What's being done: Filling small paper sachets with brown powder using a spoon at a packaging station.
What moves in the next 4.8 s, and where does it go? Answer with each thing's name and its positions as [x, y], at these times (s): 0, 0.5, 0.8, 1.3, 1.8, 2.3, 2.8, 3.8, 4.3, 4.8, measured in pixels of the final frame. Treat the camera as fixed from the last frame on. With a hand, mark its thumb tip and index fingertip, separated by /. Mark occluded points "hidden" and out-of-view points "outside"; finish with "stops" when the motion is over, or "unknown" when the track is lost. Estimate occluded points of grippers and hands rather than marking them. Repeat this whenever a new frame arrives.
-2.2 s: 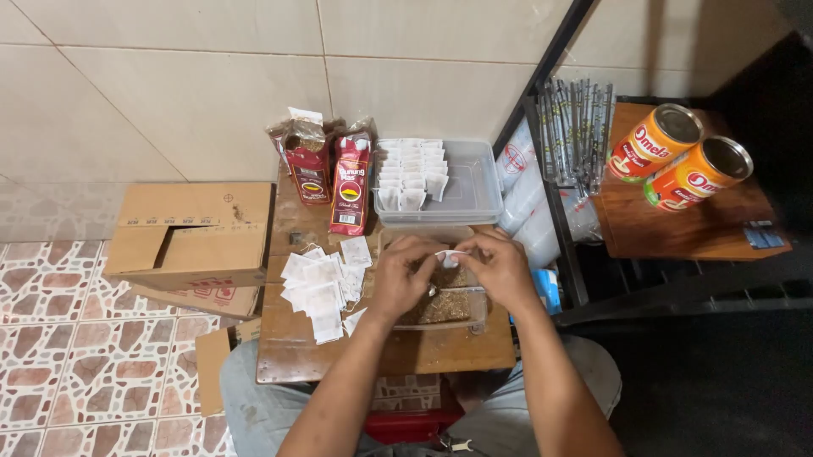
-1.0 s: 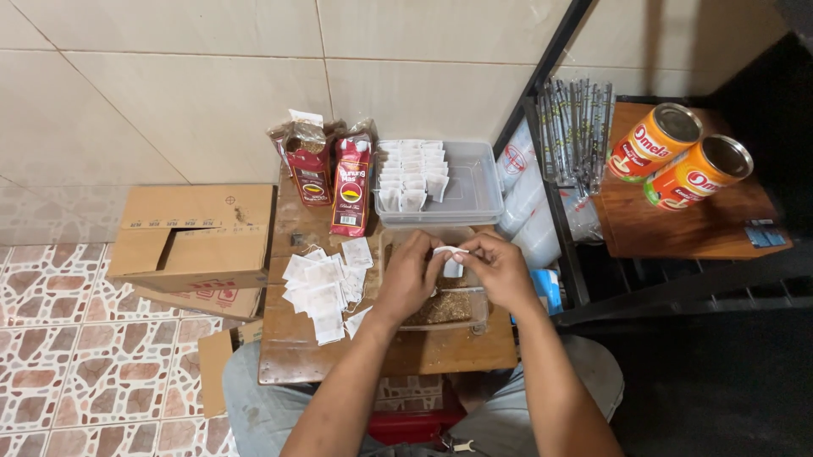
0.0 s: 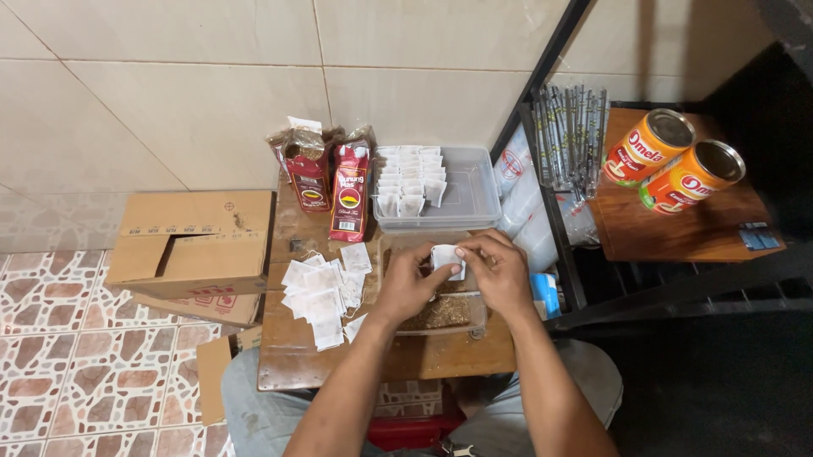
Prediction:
left hand: [460, 268]/[449, 264] [468, 273]/[454, 265] [460, 262]/[451, 262] [451, 252]/[454, 251] [452, 250]/[451, 251] [450, 254]/[444, 257] [455, 262]/[448, 262] [454, 261]/[447, 260] [453, 254]/[450, 261] [464, 271]/[457, 268]

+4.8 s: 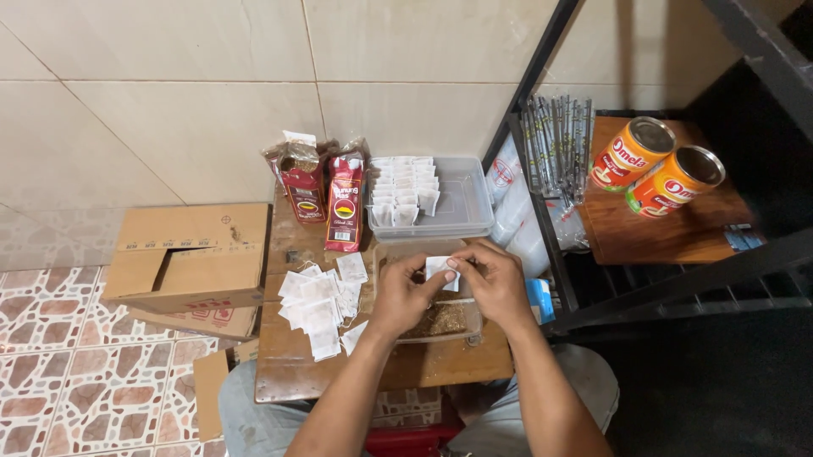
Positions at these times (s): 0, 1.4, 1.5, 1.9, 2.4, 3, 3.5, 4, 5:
left hand: [455, 277]/[448, 274] [438, 264]/[438, 260] [436, 261]/[436, 259] [435, 257]/[436, 258] [449, 272]/[441, 262] [432, 262]/[434, 266] [435, 279]/[435, 264] [445, 273]/[443, 275] [435, 277]/[427, 263]
right hand: [452, 259]/[447, 259] [447, 251]/[442, 252] [446, 256]/[443, 255] [447, 254]/[444, 253] [445, 253]/[442, 252] [445, 267]/[442, 264] [455, 268]/[461, 258] [449, 280]/[453, 277] [456, 265]/[453, 259]

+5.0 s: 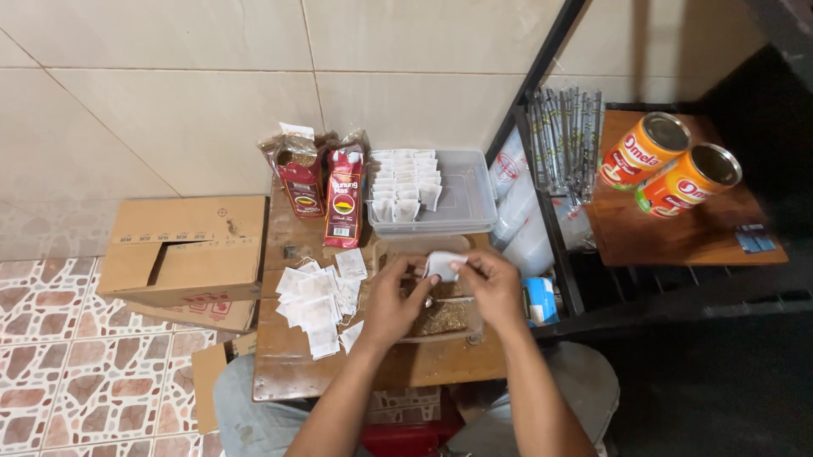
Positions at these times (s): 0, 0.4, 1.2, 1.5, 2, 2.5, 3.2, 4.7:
white paper sachet: [445, 265] [433, 182] [431, 199] [430, 200] [423, 208] stops
white paper sachet: [324, 341] [324, 341] [324, 341] [324, 341] hidden hidden [316, 304] [371, 290]
left hand: [438, 279]/[429, 264] [411, 295]/[410, 285] [410, 300]/[411, 291] [403, 301]/[404, 294] [324, 304]/[322, 295] [330, 316]/[323, 306] [303, 316]/[297, 320] [373, 293]/[360, 283]
right hand: [459, 266]/[456, 260] [446, 186]/[446, 182] [430, 206]/[443, 189] [430, 202]/[441, 188] [407, 236]/[408, 220] [339, 305]/[332, 296] [325, 314]/[326, 314] [377, 300]/[370, 296]

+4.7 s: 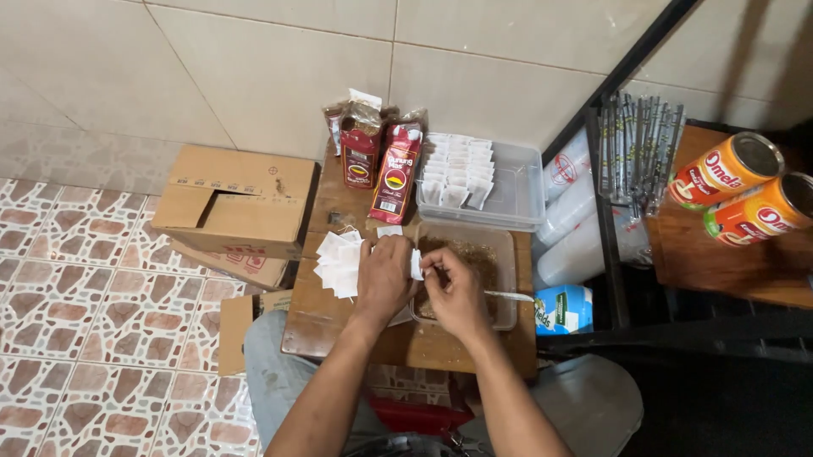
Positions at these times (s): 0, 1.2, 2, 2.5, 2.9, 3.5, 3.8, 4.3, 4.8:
white paper sachet: [415, 264] [415, 270] [413, 271] [450, 264] [472, 270] [473, 272] [464, 267] [446, 271] [444, 265]
long metal spoon: [499, 294] [496, 291] [497, 286] [530, 272] [526, 265] [519, 259] [529, 259] [492, 297] [520, 287]
left hand: [418, 267]/[408, 255] [428, 264]/[415, 265] [411, 272]/[408, 269] [448, 263]/[444, 260] [465, 282]/[465, 264] [464, 279]/[465, 266] [460, 271]/[458, 262] [450, 268]/[443, 264] [443, 265]/[440, 258]
right hand: [426, 274]/[420, 268] [518, 294]/[524, 289] [527, 282]/[512, 286] [566, 268]/[549, 269] [558, 255]/[541, 262] [548, 246]/[534, 252] [569, 256]/[556, 257] [517, 289]/[504, 300] [553, 281]/[533, 291]

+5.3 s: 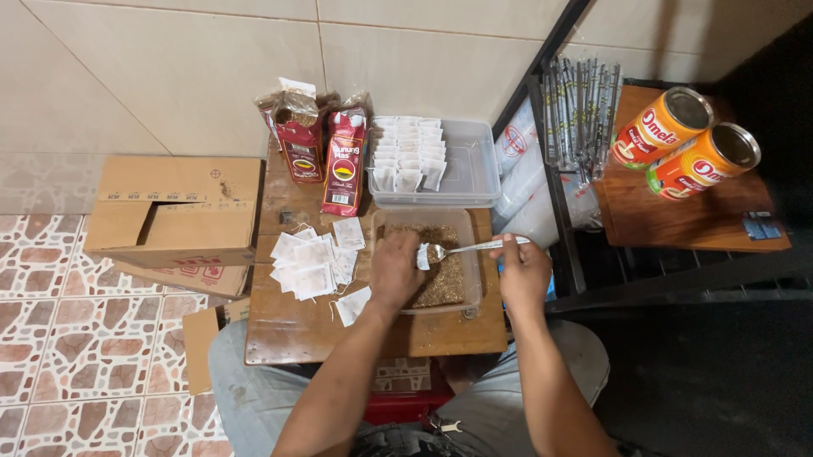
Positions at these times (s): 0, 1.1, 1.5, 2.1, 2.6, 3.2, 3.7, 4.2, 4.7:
white paper sachet: [423, 256] [423, 258] [396, 249] [389, 250] [416, 254] [424, 257] [419, 258] [397, 257] [395, 256]
long metal spoon: [478, 246] [462, 244] [471, 253] [461, 271] [477, 240] [458, 243] [470, 240] [460, 271] [457, 278]
left hand: [413, 265]/[416, 254] [420, 261]/[420, 251] [397, 243]/[393, 243] [395, 241]/[386, 245] [418, 258]/[415, 250] [423, 258]/[420, 254] [420, 253]/[418, 251] [404, 247]/[394, 253] [402, 245]/[391, 252]
right hand: [508, 235]/[492, 245] [488, 230]/[475, 241] [499, 247]/[482, 259] [488, 262]/[474, 274] [513, 226]/[494, 235] [474, 232]/[467, 250] [503, 228]/[494, 230] [484, 263]/[474, 275] [481, 268]/[468, 280]

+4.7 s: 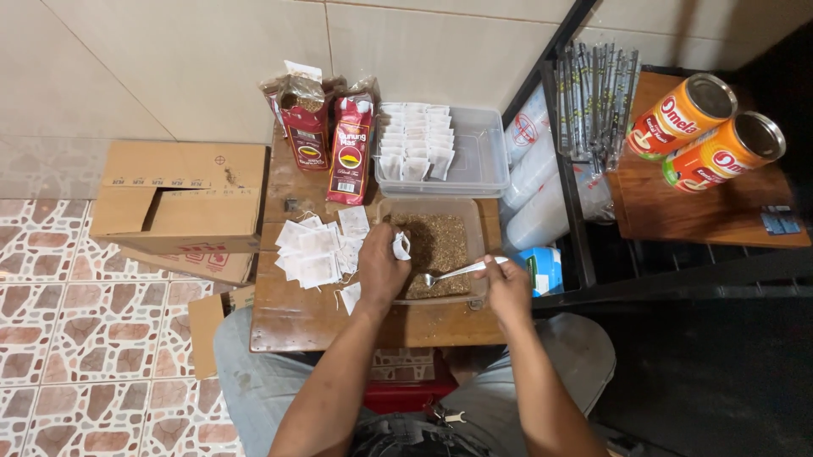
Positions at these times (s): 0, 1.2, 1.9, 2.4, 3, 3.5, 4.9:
white paper sachet: [401, 246] [432, 248] [427, 249] [427, 246] [395, 242] [386, 244] [430, 248]
long metal spoon: [464, 269] [464, 235] [464, 236] [460, 239] [474, 234] [470, 257] [469, 237]
left hand: [409, 235]/[398, 242] [433, 248]/[431, 241] [427, 245]/[427, 240] [430, 241]/[429, 240] [405, 229]/[398, 235] [394, 231]/[387, 237] [429, 244]/[432, 238]
right hand: [489, 260]/[476, 272] [484, 226]/[478, 238] [489, 227]/[480, 239] [471, 232]/[461, 237] [500, 234]/[488, 242] [500, 250]/[483, 257] [490, 229]/[482, 234]

